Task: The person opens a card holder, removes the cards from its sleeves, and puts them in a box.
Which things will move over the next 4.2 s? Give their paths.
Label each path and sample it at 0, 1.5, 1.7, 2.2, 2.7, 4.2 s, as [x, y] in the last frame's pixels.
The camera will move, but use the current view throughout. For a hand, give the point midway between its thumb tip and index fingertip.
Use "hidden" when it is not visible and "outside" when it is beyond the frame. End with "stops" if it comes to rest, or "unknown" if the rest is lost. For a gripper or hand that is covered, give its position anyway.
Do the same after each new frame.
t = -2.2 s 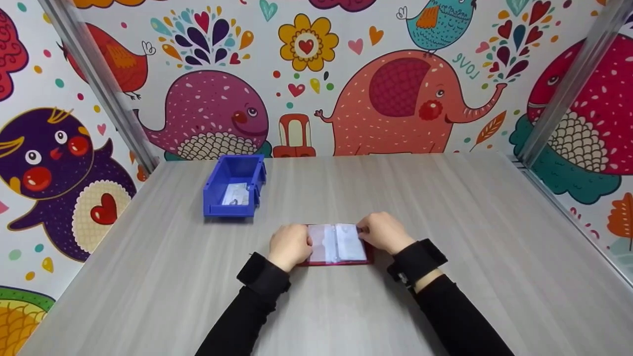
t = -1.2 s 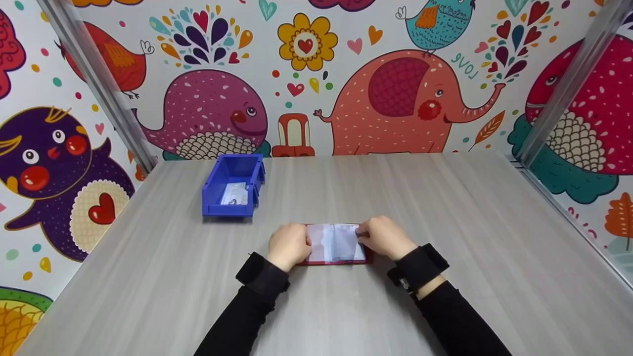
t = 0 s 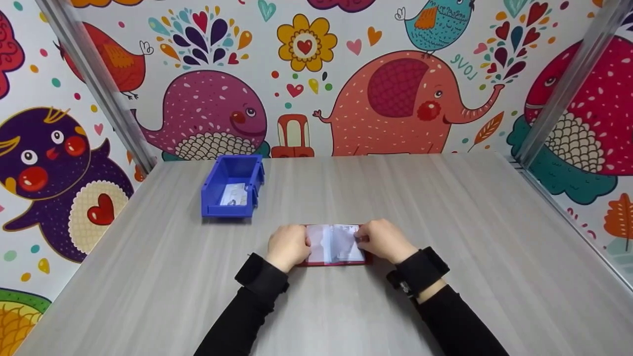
left hand: [305, 253] [344, 241] [346, 244] [350, 250] [347, 249] [328, 242]

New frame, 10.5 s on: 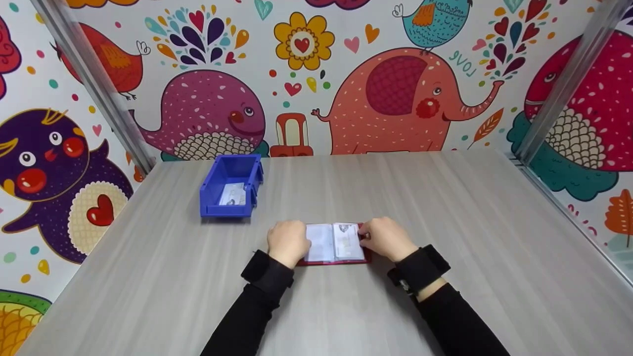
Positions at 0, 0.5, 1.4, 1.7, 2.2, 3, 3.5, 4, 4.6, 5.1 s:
left hand: [303, 244] [304, 244] [323, 243] [324, 245] [326, 248] [327, 249] stops

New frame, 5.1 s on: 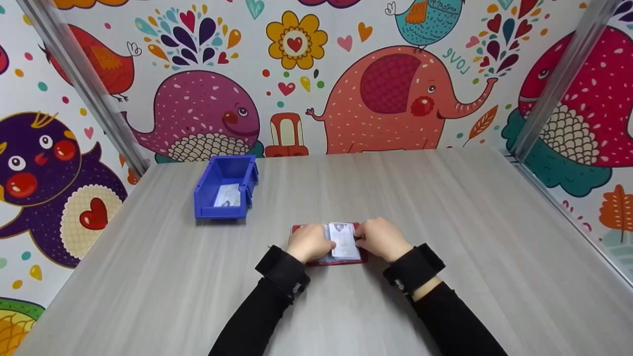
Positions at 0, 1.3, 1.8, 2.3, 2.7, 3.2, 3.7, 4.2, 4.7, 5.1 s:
white printed card: [340, 239] [327, 238] [325, 238] [319, 237] [305, 224] [284, 211] [266, 198] [248, 188] [230, 185] [220, 186]
left hand: [328, 249] [310, 248] [305, 247] [299, 243] [285, 233] [267, 223] [252, 213] [234, 205] [219, 202] [211, 205]

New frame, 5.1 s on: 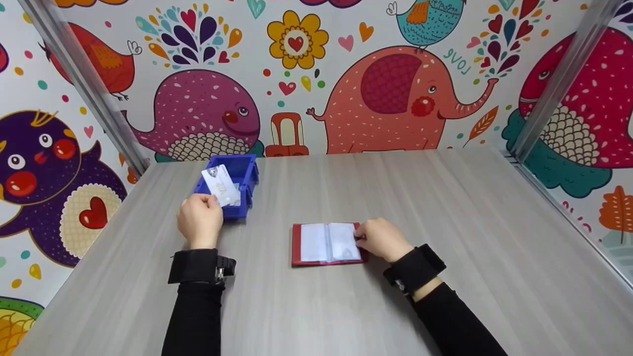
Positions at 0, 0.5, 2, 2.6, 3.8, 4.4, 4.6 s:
left hand: [211, 205] [210, 206] [222, 203] [224, 204] [263, 210] [293, 229] [297, 232]

